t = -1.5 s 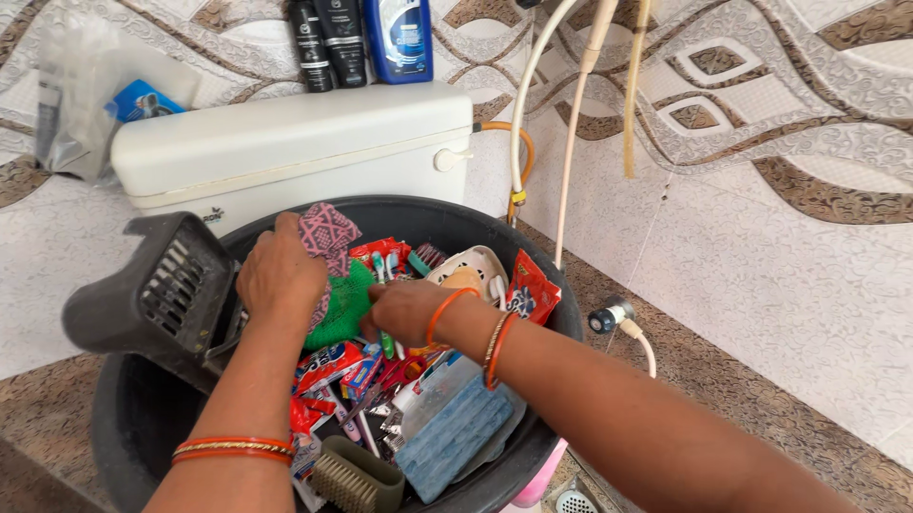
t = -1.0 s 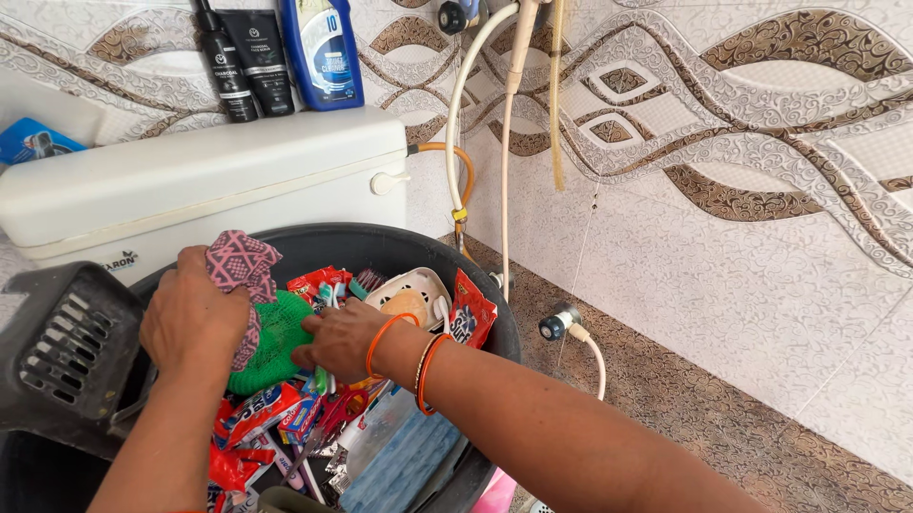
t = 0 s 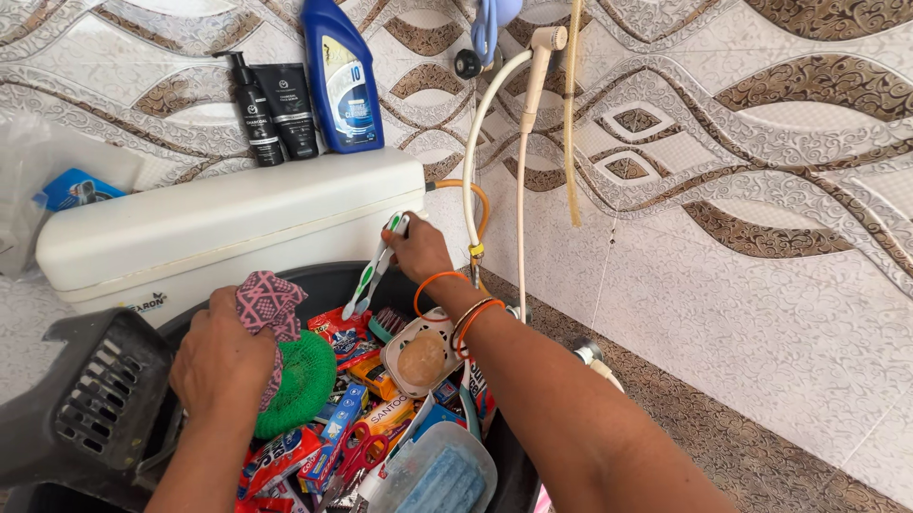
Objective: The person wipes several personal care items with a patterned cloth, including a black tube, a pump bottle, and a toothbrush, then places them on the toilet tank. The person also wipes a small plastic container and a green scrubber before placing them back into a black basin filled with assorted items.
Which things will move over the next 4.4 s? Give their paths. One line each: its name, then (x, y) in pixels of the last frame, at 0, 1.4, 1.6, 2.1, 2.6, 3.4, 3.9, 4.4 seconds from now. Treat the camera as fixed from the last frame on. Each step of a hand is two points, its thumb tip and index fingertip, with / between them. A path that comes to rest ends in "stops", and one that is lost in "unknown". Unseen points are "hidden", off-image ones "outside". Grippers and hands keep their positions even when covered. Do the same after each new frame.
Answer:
pink patterned cloth: (268, 311) (238, 287) (244, 291) (276, 298) (281, 301) (287, 306) (280, 301) (294, 313)
green and white toothbrushes: (374, 268) (216, 247) (206, 268) (176, 330) stops
beige soap dish with soap: (422, 355) (422, 355) (422, 355) (422, 355) (406, 359) (411, 330) (419, 276) (433, 272)
teal and white toothbrush: (468, 395) (468, 395) (468, 395) (468, 395) (468, 395) (468, 395) (450, 367) (462, 359)
left hand: (269, 332)/(230, 293) (240, 319)/(194, 276) (244, 323)/(200, 282) (270, 327)/(235, 279) (276, 327)/(245, 279) (280, 334)/(248, 286) (277, 331)/(242, 285) (290, 340)/(257, 295)
right hand: (384, 233)/(395, 237) (267, 288)/(271, 265) (282, 300)/(275, 287) (401, 318)/(386, 317) (432, 322)/(418, 314) (430, 292)/(424, 288) (455, 257)/(450, 249) (470, 255)/(463, 250)

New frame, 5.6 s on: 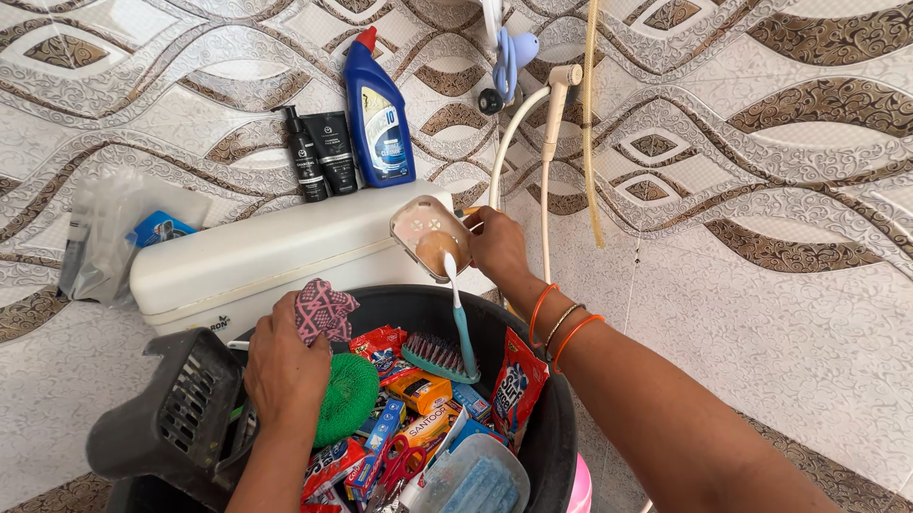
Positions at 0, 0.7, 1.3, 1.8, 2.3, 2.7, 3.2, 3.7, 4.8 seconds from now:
pink patterned cloth: (324, 312) (305, 304) (291, 300) (300, 304) (310, 319) (335, 379) (379, 337) (426, 311) (447, 300)
beige soap dish with soap: (432, 238) (421, 313) (314, 370) (303, 379) stops
teal and white toothbrush: (461, 319) (487, 408) stops
left hand: (325, 337)/(294, 295) (304, 333)/(274, 288) (289, 333)/(260, 283) (298, 334)/(270, 287) (306, 326)/(278, 291) (328, 381)/(316, 333) (378, 321)/(376, 309) (396, 385)/(410, 363) (437, 391)/(427, 361)
right hand: (473, 238)/(470, 230) (459, 296)/(448, 291) (336, 362)/(348, 369) (340, 369)/(339, 364) (403, 358)/(396, 351) (418, 356)/(412, 351) (368, 349)/(366, 301) (417, 324)/(437, 284) (435, 305)/(470, 263)

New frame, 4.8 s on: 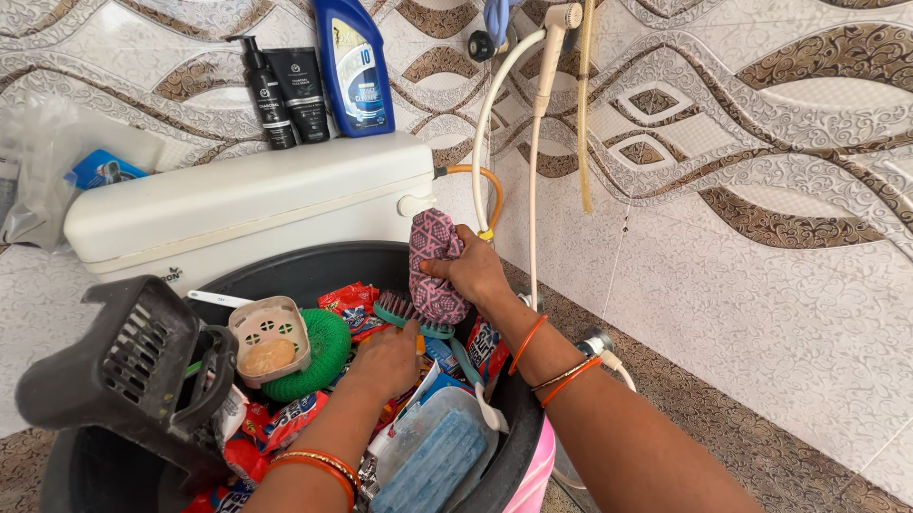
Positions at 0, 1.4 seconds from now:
left hand: (420, 359)/(411, 328) (415, 363)/(408, 349)
right hand: (421, 270)/(460, 228) (416, 272)/(438, 239)

